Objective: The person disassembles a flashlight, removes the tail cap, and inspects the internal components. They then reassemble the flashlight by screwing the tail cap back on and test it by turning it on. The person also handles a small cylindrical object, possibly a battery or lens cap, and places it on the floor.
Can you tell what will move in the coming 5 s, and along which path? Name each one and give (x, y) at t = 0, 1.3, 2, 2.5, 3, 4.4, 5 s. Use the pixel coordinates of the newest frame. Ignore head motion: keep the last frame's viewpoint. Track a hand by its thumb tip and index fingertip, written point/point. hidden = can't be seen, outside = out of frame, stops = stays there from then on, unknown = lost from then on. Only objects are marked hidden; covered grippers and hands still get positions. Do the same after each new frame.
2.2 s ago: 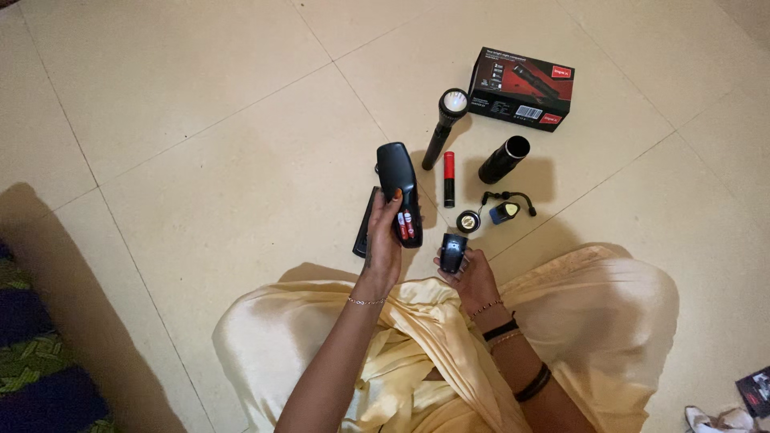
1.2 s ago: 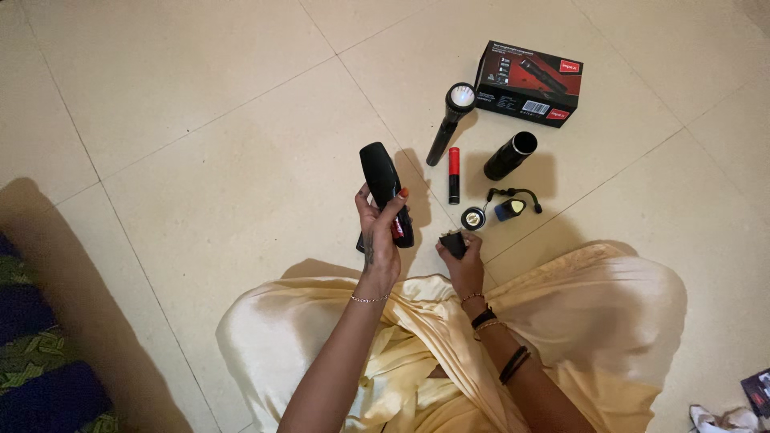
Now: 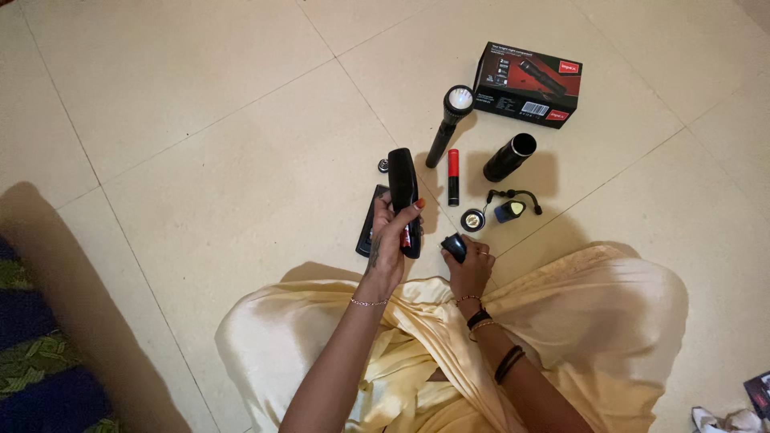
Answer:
black remote control with red batteries: (404, 202) (431, 215) (429, 214) (427, 222) (426, 221) (425, 223) (428, 232)
left hand: (421, 203)/(406, 194) (428, 213)/(433, 212) (440, 225)/(422, 215) (434, 230)/(414, 214) (435, 228)/(414, 212) (434, 230)/(413, 214) (470, 154)/(434, 132)
right hand: (443, 253)/(462, 238) (464, 237)/(470, 228) (483, 219)/(476, 218) (477, 219)/(471, 219) (471, 222)/(460, 227) (465, 224)/(456, 229) (461, 228)/(454, 231)

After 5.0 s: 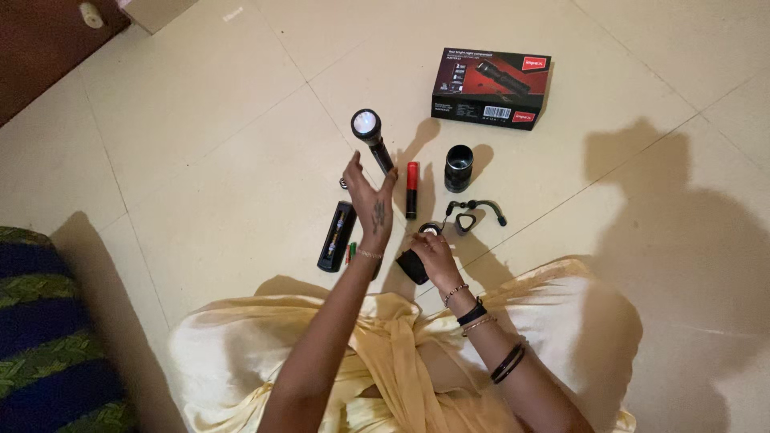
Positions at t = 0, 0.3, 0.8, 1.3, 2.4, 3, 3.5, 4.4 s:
long slim black flashlight: (375, 144) (375, 145) (375, 147) (365, 210) (382, 294) (379, 295) (370, 271) (349, 280)
left hand: (393, 171)/(357, 154) (391, 145)/(371, 142) (388, 145)/(378, 150) (351, 183)/(368, 161) (389, 270)/(394, 267) (384, 272)/(391, 268) (374, 283)/(377, 263) (353, 296)/(360, 270)
right hand: (412, 242)/(410, 245) (411, 244)/(408, 241) (410, 244)/(407, 242) (420, 238)/(408, 235) (371, 247)/(372, 225) (371, 246)/(374, 227) (339, 282)/(344, 229) (311, 313)/(300, 259)

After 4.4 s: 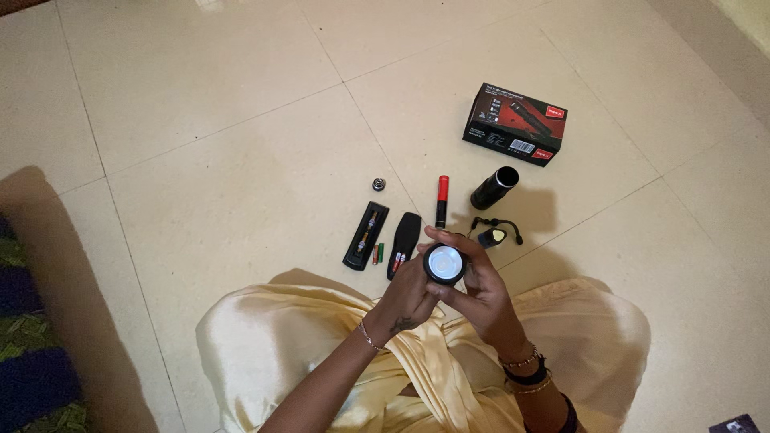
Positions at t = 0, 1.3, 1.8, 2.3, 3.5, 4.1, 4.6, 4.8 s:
long slim black flashlight: (443, 268) (420, 262) (428, 267) (436, 263) (451, 225) (440, 170) (427, 165) (426, 167)
left hand: (442, 284)/(450, 261) (401, 220)/(446, 220) (405, 224)/(455, 228) (396, 215)/(431, 225) (405, 222)/(403, 204) (436, 186)/(430, 170) (429, 184)/(423, 171) (427, 185)/(421, 169)
right hand: (432, 291)/(440, 236) (422, 327)/(438, 270) (431, 303)/(427, 256) (435, 306)/(446, 273) (451, 250)/(461, 225) (432, 163)/(443, 156) (422, 154)/(438, 156) (422, 155)/(435, 156)

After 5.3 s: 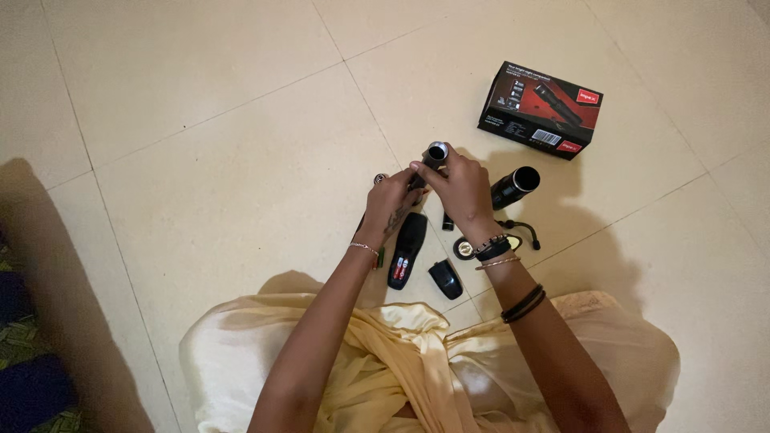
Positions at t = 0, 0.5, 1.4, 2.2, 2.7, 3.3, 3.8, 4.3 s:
red and black cylindrical battery: (448, 218) (448, 218) (448, 218) (448, 218) (459, 195) (478, 269) (419, 285) (418, 276)
left hand: (422, 191)/(418, 175) (421, 191)/(416, 176) (418, 192)/(414, 174) (438, 210)/(424, 207) (454, 211)/(446, 205) (446, 282)/(464, 271) (416, 322)/(450, 261) (429, 280)/(441, 235)
right hand: (412, 164)/(429, 163) (412, 165)/(428, 161) (405, 165)/(421, 162) (472, 240)/(475, 230) (463, 272)/(461, 261) (454, 316)/(529, 233) (412, 334)/(476, 254) (426, 320)/(445, 275)

